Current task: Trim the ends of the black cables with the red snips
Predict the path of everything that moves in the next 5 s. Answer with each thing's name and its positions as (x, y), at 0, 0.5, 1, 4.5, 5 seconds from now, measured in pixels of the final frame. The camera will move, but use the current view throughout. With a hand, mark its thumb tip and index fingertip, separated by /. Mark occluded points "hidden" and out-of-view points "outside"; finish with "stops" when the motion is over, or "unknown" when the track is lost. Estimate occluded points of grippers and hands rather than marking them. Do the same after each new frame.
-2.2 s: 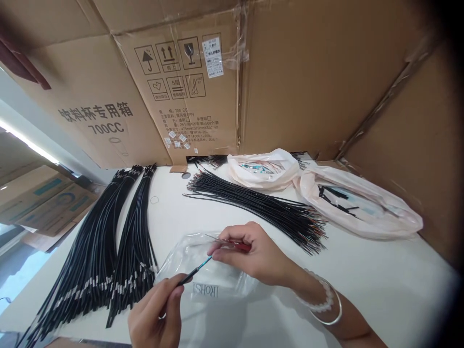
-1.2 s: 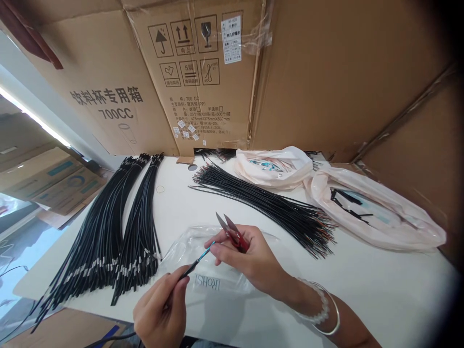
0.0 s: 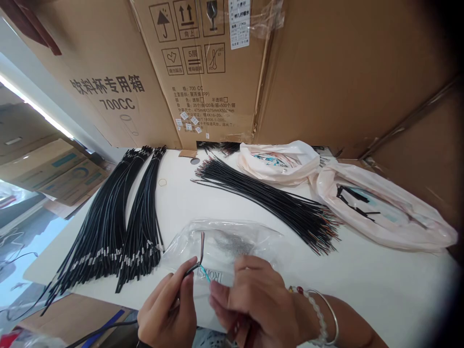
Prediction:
red snips: (241, 329) (240, 252) (241, 247) (195, 308) (194, 307)
left hand: (188, 273)/(191, 261) (182, 275)/(189, 268) (184, 280)/(194, 272) unknown
right hand: (215, 292)/(220, 305) (212, 253)/(230, 267) (214, 250)/(222, 259) (202, 300)/(201, 318) (204, 298)/(201, 321)

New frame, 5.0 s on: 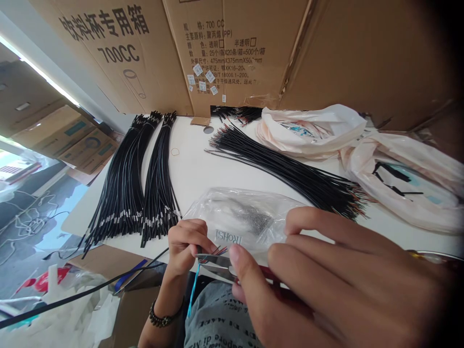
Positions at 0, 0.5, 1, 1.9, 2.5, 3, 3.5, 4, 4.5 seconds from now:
black cable with stripped end: hidden hidden (216, 283) (226, 277) (227, 234) (216, 206) (218, 209) (213, 211) (214, 212)
red snips: (236, 270) (242, 279) (250, 306) (257, 296) (277, 233) (267, 188) (263, 186) (262, 214) (262, 188)
right hand: (247, 262)/(245, 283) (252, 275)/(268, 299) (263, 294)/(285, 313) (287, 308)/(263, 306) (288, 243)/(285, 237) (243, 191)/(235, 210) (232, 195)/(235, 206) (233, 212)/(234, 210) (229, 202)/(233, 208)

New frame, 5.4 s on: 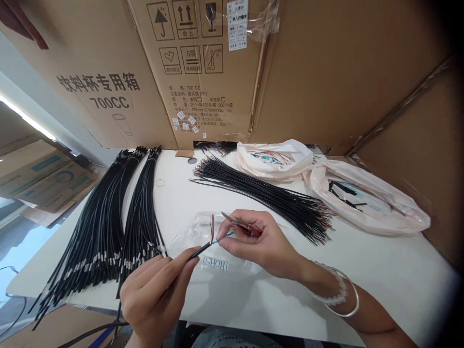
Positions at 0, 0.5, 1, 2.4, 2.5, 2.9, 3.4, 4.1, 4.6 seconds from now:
black cable with stripped end: (201, 250) (202, 254) (204, 248) (177, 232) (175, 231) (190, 227) (199, 233) (212, 240) (206, 238)
red snips: (244, 227) (249, 243) (255, 264) (275, 169) (287, 151) (288, 147) (239, 225) (220, 193) (234, 191)
left hand: (188, 261)/(195, 251) (192, 253)/(189, 286) (194, 249)/(196, 284) unknown

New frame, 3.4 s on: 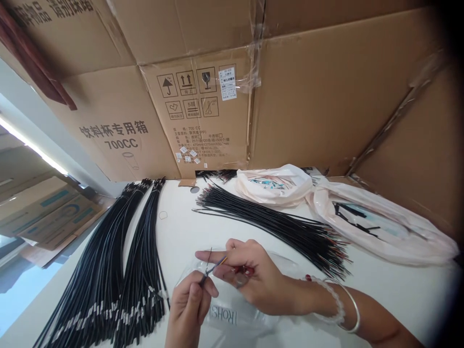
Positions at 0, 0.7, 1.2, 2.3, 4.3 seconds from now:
black cable with stripped end: (204, 279) (217, 289) (211, 287) (216, 305) (221, 293)
red snips: (244, 272) (223, 236) (236, 233) (250, 257) (241, 279)
left hand: (195, 280)/(212, 295) (211, 295)/(224, 321) (208, 297)/(219, 309) (217, 313)/(221, 307) (222, 306)/(223, 296)
right hand: (218, 273)/(197, 277) (216, 294)/(228, 262) (212, 258)/(214, 270) (251, 253)/(246, 269) (236, 280)/(243, 286)

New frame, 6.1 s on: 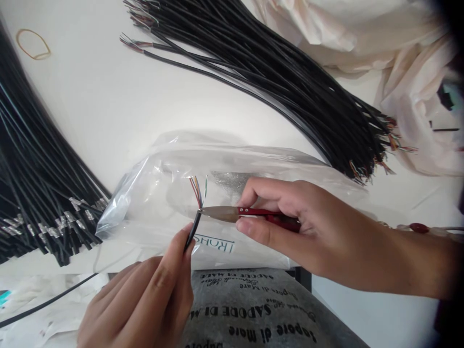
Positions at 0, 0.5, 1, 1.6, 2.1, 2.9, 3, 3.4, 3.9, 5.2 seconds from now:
black cable with stripped end: (194, 230) (191, 237) (195, 231) (199, 224) (173, 238) (182, 252) (184, 250) (180, 243) (183, 245) (208, 241)
red snips: (245, 214) (246, 223) (246, 212) (255, 217) (258, 226) (242, 237) (242, 235) (233, 229) (233, 229) (256, 223)
right hand: (234, 225)/(253, 230) (235, 243)/(255, 240) (231, 229)/(253, 228) (246, 228)/(257, 233) (252, 246)/(254, 234) (235, 262)/(242, 245) (235, 259)/(246, 249) (223, 268)/(239, 245) (222, 250)/(239, 241) (244, 231)/(261, 235)

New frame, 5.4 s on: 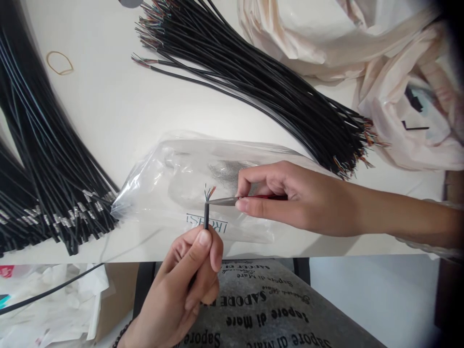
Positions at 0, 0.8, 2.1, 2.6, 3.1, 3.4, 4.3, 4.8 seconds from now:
black cable with stripped end: (206, 217) (210, 213) (208, 218) (207, 217) (205, 222) (208, 223) (203, 222) (192, 228)
red snips: (244, 200) (247, 193) (248, 203) (250, 204) (248, 206) (248, 206) (259, 208) (254, 221)
left hand: (207, 230)/(215, 268) (214, 225)/(220, 259) (211, 230)/(222, 231) (209, 233)/(218, 229) (205, 237)/(210, 225) (207, 239)/(210, 223) (199, 242)/(203, 223) (185, 236)/(205, 252)
right hand: (234, 212)/(253, 212) (237, 202)/(253, 204) (239, 209)/(255, 214) (239, 219)/(253, 214) (236, 222)/(254, 218) (238, 222)/(258, 218) (246, 224)/(259, 217) (245, 243)/(253, 227)

